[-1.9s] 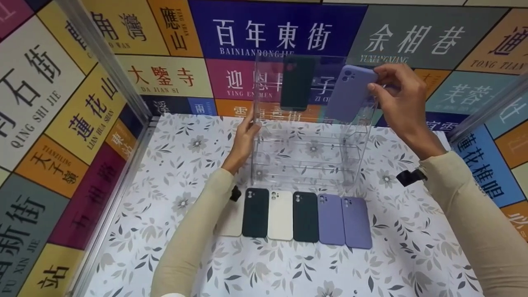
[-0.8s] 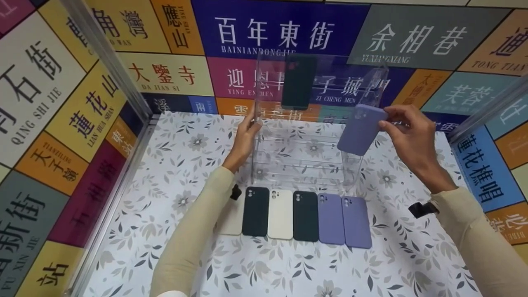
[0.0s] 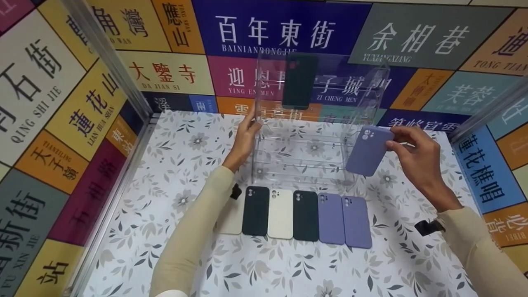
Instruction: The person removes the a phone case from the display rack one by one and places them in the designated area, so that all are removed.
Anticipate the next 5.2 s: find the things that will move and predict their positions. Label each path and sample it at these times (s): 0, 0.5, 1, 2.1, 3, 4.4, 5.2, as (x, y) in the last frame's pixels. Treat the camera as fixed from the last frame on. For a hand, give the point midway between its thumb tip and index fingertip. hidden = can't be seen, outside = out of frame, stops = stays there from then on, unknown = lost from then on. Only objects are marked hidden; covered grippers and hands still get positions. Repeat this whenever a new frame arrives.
purple phone case: (369, 151) (371, 163) (376, 176) (384, 202) (386, 218) (381, 222) (382, 224)
right hand: (394, 134) (394, 145) (399, 157) (405, 181) (402, 192) (393, 198) (398, 186)

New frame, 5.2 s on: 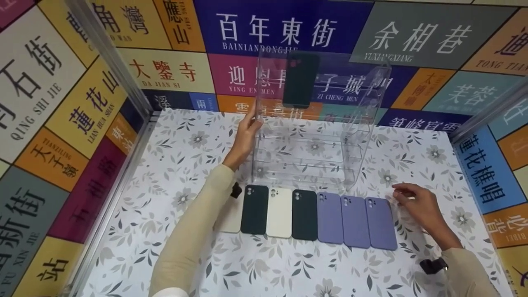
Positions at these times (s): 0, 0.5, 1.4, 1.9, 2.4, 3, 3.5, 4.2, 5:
right hand: (398, 186) (404, 162) (407, 125) (396, 112) (380, 102) (355, 91) (339, 80) (325, 62) (322, 59)

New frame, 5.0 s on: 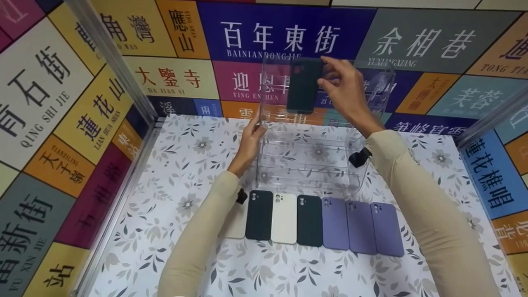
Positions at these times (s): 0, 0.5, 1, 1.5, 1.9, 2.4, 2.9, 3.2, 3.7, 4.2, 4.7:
dark green phone case: (304, 86) (307, 87) (324, 83) (335, 95) (343, 108) (353, 128) (364, 147) (369, 156) (375, 165) (385, 176) (400, 185)
right hand: (326, 65) (326, 69) (347, 66) (360, 78) (369, 92) (379, 112) (389, 131) (394, 140) (402, 150) (410, 159) (426, 168)

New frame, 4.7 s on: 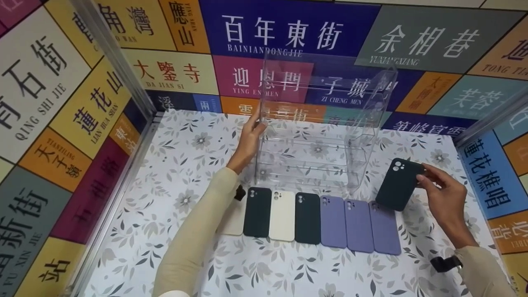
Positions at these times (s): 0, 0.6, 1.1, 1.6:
dark green phone case: (399, 184) (410, 204) (413, 222) (413, 228)
right hand: (425, 167) (435, 184) (433, 197) (429, 204)

